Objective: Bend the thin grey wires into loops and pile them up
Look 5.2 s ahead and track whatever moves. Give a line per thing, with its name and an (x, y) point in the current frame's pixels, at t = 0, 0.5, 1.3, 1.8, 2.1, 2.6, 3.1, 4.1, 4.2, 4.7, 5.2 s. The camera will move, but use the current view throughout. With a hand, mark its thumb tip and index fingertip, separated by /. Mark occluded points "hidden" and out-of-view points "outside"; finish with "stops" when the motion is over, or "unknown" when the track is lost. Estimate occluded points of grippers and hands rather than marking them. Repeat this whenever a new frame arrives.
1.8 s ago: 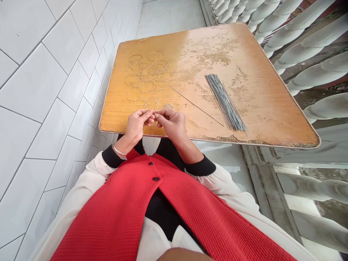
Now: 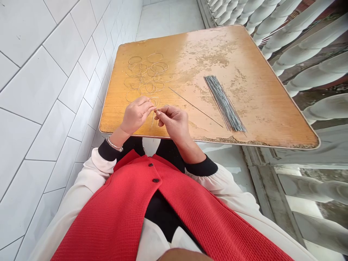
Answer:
left hand: (155, 107)/(155, 112) (151, 106)/(146, 95) (155, 109)/(154, 112) (156, 107)/(154, 110) (152, 110)/(151, 99) (153, 109)/(154, 110) (155, 108)/(154, 110) (157, 107)/(155, 109) (157, 107)/(155, 106) (152, 111)/(156, 96) (154, 111)/(153, 101)
right hand: (153, 111)/(156, 115) (155, 110)/(156, 114) (156, 109)/(153, 109) (155, 106)/(156, 109) (155, 106)/(156, 109) (155, 104)/(157, 110) (156, 106)/(160, 110) (156, 103)/(160, 110) (156, 102)/(159, 108) (154, 107)/(154, 105) (151, 109)/(153, 109)

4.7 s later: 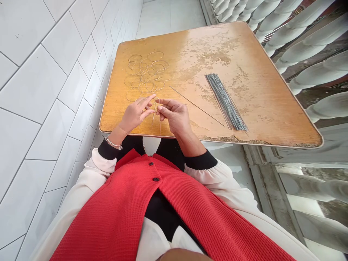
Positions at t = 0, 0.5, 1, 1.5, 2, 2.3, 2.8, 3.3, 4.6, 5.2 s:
left hand: (152, 110)/(156, 95) (154, 110)/(153, 100) (152, 109)/(153, 108) (154, 110)/(157, 112) (155, 108)/(156, 109) (154, 109)/(156, 108) (154, 108)/(155, 110) (155, 109)/(153, 113) (150, 108)/(149, 105) (147, 102)/(148, 101)
right hand: (154, 106)/(155, 104) (152, 109)/(153, 108) (154, 104)/(156, 109) (154, 105)/(159, 112) (156, 103)/(156, 105) (154, 106)/(155, 103) (151, 108)/(151, 104) (152, 107)/(153, 109) (155, 107)/(160, 110) (154, 100)/(158, 102)

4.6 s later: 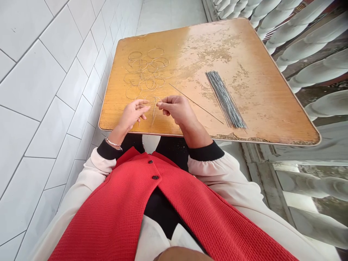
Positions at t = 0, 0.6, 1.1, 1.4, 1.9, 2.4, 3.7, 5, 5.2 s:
left hand: (150, 106)/(149, 103) (147, 99)/(147, 98) (152, 99)/(151, 104) (153, 103)/(152, 106) (154, 106)/(153, 108) (152, 108)/(150, 97) (153, 108)/(154, 96) (151, 98)/(151, 93) (148, 97)/(149, 99)
right hand: (154, 105)/(160, 108) (154, 97)/(158, 100) (152, 100)/(154, 102) (152, 101)/(155, 100) (151, 103)/(154, 105) (152, 101)/(158, 106) (151, 103)/(155, 108) (154, 102)/(154, 105) (155, 101)/(155, 103)

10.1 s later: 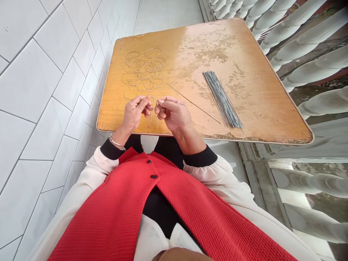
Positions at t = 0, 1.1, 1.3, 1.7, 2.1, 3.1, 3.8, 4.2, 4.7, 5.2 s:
left hand: (152, 93)/(149, 105) (152, 105)/(151, 98) (153, 107)/(155, 95) (152, 107)/(155, 95) (151, 106)/(154, 93) (147, 102)/(146, 104) (147, 110)/(148, 111) (149, 109)/(149, 112) (148, 110)/(148, 112) (150, 107)/(148, 112)
right hand: (154, 100)/(158, 106) (154, 102)/(155, 102) (155, 101)/(156, 102) (153, 99)/(155, 102) (153, 99)/(155, 103) (148, 114)/(150, 107) (146, 117)/(148, 120) (148, 116)/(149, 118) stops

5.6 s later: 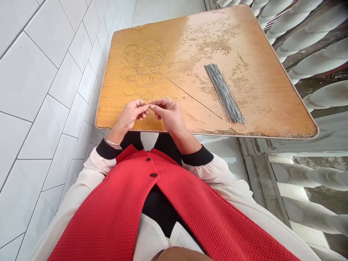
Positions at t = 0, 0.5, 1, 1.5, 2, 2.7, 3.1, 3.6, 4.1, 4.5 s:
right hand: (147, 105)/(150, 107) (147, 104)/(151, 106) (149, 106)/(154, 107) (151, 106)/(154, 109) (148, 103)/(154, 106) (150, 105)/(153, 109) (153, 105)/(155, 108) (154, 109)/(155, 110) (151, 105)/(153, 108) (151, 106)/(153, 109)

